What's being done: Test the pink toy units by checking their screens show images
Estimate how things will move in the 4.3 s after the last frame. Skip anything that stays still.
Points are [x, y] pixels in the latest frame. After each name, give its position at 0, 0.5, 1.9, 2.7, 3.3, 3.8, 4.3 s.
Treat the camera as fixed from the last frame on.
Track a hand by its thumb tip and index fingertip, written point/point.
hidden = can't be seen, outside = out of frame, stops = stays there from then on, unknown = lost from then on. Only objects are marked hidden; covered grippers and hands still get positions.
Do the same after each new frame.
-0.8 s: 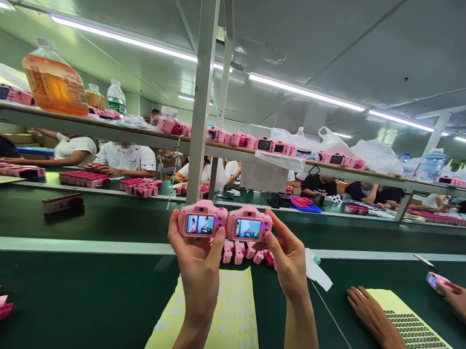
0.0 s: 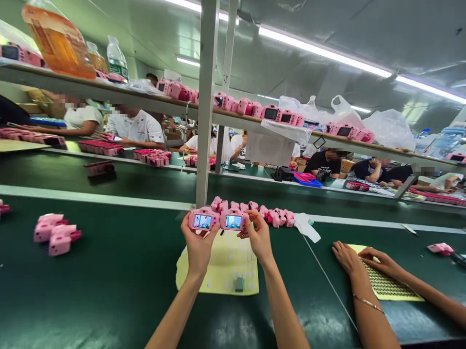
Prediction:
pink toy camera: [203, 220] [199, 241] [201, 247] [215, 259] stops
pink toy camera: [234, 221] [229, 244] [236, 241] [229, 301] [212, 338] outside [221, 348]
left hand: [213, 218]/[196, 208] [206, 238]/[192, 229] [209, 240]/[201, 235] unknown
right hand: [244, 212]/[244, 212] [238, 238]/[237, 236] [247, 236]/[245, 235] [246, 318]/[245, 294] outside/[234, 314] [238, 347]/[241, 306] [250, 338]/[242, 301]

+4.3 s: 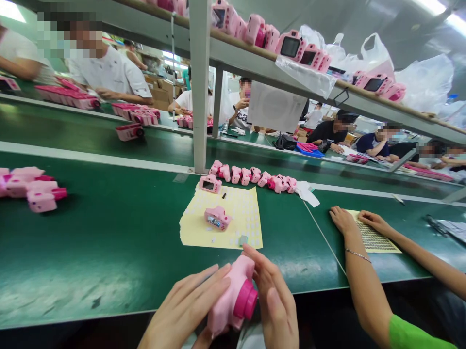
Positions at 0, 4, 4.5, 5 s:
pink toy camera: [233, 296] [241, 295] [242, 292] [235, 302]

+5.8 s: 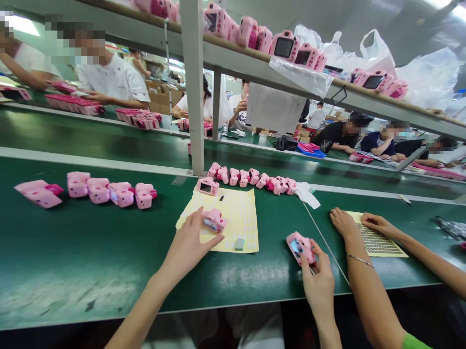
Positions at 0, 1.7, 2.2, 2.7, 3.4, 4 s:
pink toy camera: [213, 220] [207, 320] [219, 312] [227, 317] [251, 274] [351, 217]
pink toy camera: [99, 190] [99, 190] [99, 190] [99, 190] [99, 190] [81, 188]
right hand: [305, 251]/[310, 241] [236, 335]/[234, 299] [237, 324]/[242, 287] [243, 344]/[246, 281] [263, 292]/[263, 273] [196, 225]/[202, 214]

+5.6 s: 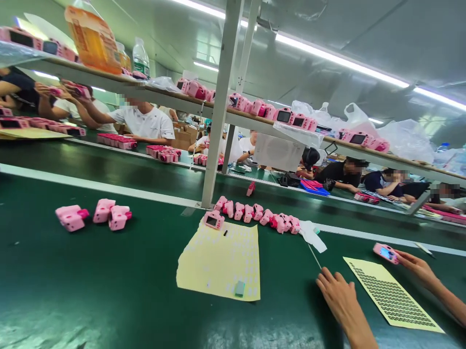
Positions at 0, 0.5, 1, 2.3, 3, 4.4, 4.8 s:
pink toy camera: hidden hidden hidden [229, 168] [214, 200] [187, 296] [201, 303]
pink toy camera: hidden hidden hidden [264, 178] [247, 200] [238, 314] [235, 317]

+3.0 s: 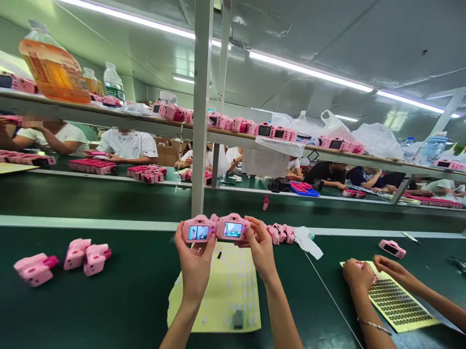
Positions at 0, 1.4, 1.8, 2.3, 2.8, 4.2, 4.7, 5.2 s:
pink toy camera: [199, 230] [178, 345] [196, 347] [193, 342] stops
pink toy camera: [234, 228] outside outside outside outside outside outside outside
left hand: [216, 230]/[186, 219] [204, 341]/[168, 322] outside/[185, 319] outside outside outside unknown
right hand: [247, 223]/[244, 219] outside/[251, 343] outside outside outside outside outside outside

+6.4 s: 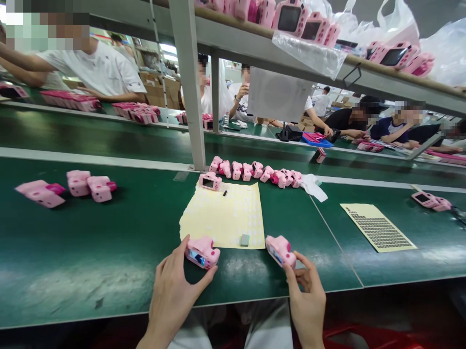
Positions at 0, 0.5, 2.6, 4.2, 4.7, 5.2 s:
pink toy camera: [202, 253] [235, 285] [232, 318] [301, 235] hidden hidden
pink toy camera: [280, 251] [301, 238] [301, 238] [301, 238] [308, 221] [314, 208]
left hand: [210, 260]/[188, 237] [230, 301]/[220, 275] unknown
right hand: [287, 264]/[293, 255] [251, 290]/[241, 271] [241, 320]/[241, 269] [292, 252]/[290, 244] unknown

